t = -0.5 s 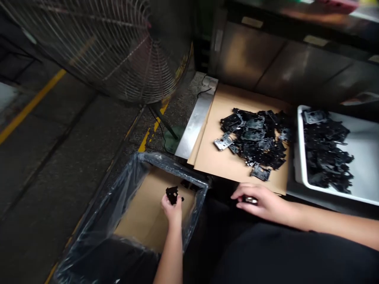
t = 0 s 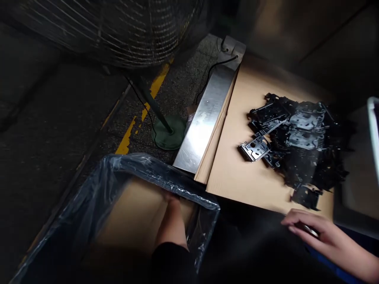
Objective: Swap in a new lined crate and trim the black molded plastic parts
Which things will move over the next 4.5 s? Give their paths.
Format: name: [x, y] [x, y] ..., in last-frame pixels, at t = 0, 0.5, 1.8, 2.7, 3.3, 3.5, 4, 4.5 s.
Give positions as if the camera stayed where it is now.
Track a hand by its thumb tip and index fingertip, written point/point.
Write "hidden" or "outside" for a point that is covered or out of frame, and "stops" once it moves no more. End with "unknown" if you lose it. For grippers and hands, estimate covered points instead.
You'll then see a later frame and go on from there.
black molded plastic part: [306, 197] [306, 186] hidden hidden hidden hidden hidden hidden
small metal trimming knife: [310, 231] [304, 212] hidden hidden hidden hidden hidden hidden
right hand: [292, 231]/[283, 227] [297, 213]/[290, 195] unknown

